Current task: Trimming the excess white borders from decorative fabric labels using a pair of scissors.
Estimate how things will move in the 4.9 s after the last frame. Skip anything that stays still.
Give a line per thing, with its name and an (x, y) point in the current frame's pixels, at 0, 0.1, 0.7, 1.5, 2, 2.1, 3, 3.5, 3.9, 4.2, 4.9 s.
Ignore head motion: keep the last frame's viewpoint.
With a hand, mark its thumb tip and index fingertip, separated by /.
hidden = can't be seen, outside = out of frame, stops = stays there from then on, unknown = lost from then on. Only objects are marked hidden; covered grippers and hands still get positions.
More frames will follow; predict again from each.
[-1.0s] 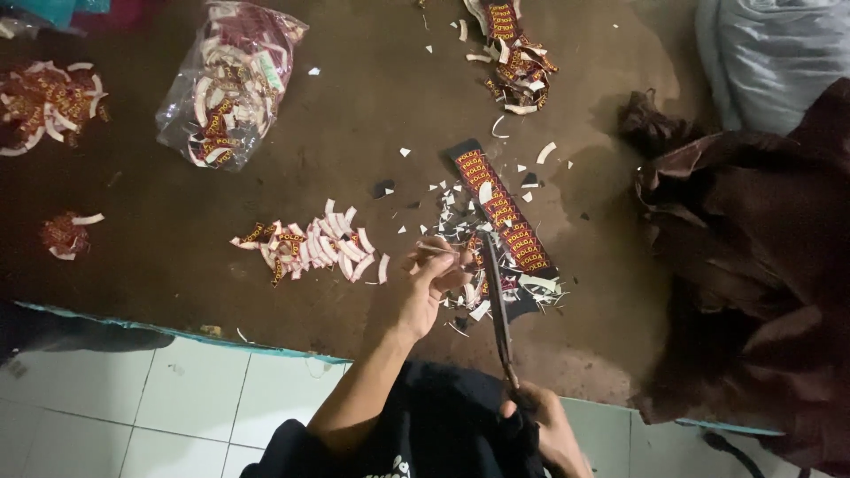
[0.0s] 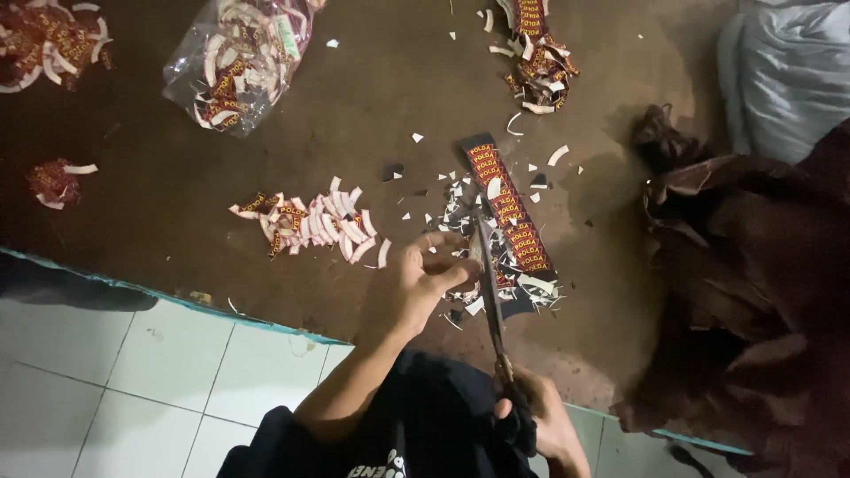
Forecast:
large black-handled scissors: (498, 339) (498, 339) (499, 342) (500, 334) (508, 338) (509, 341) (516, 337) (516, 331) (521, 330) (524, 330) (543, 320)
small curved fabric label: (470, 258) (472, 259) (477, 258) (487, 257) (494, 262) (500, 266) (509, 278) (513, 284) (518, 285) (524, 287) (512, 267)
left hand: (473, 273)/(467, 241) (476, 264)/(460, 246) (474, 266)/(443, 256) (485, 268)/(459, 254) (494, 265)/(499, 253) (497, 265)/(499, 264) (501, 261)/(510, 251) (504, 262)/(512, 255) (510, 263)/(520, 254) (516, 266)/(525, 257) (510, 262)/(508, 255)
right hand: (501, 401)/(510, 404) (502, 401)/(509, 405) (499, 394)/(511, 401) (489, 378)/(498, 383) (498, 392)/(510, 395) (503, 395)/(508, 396) (498, 387)/(516, 394) (499, 383)/(512, 387) (499, 376)/(513, 386) (504, 379)/(514, 385) (517, 354)/(515, 376)

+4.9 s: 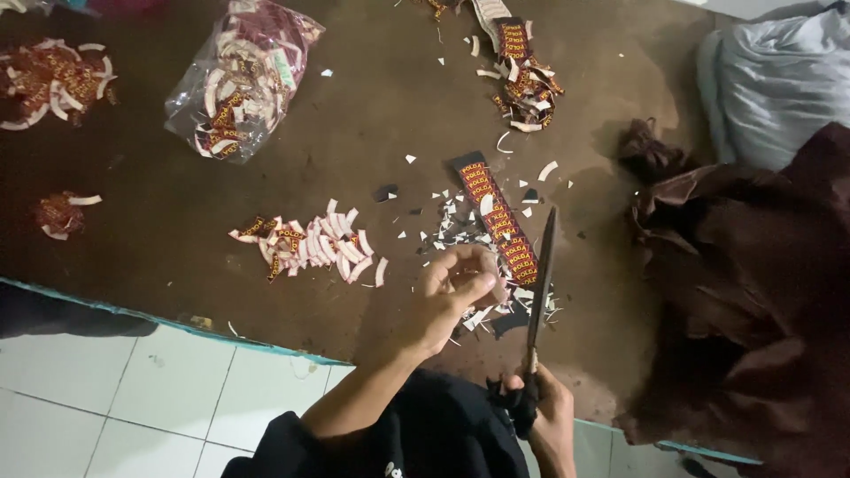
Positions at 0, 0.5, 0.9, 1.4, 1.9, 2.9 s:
large black-handled scissors: (534, 335) (515, 346) (536, 362) (543, 383) (527, 372) (542, 349)
small curved fabric label: (497, 284) (447, 272) (350, 255) hidden hidden hidden
small curved fabric label: hidden hidden hidden (467, 295) (463, 273) (446, 263)
left hand: (494, 279)/(493, 273) (454, 285)/(454, 257) (389, 274)/(369, 239) (471, 298)/(456, 289) (469, 276)/(461, 262) (456, 266)/(454, 260)
right hand: (509, 369)/(509, 391) (498, 378)/(503, 399) (515, 380)/(504, 404) (521, 402)/(508, 419) (515, 398)/(506, 417) (527, 396)/(534, 413)

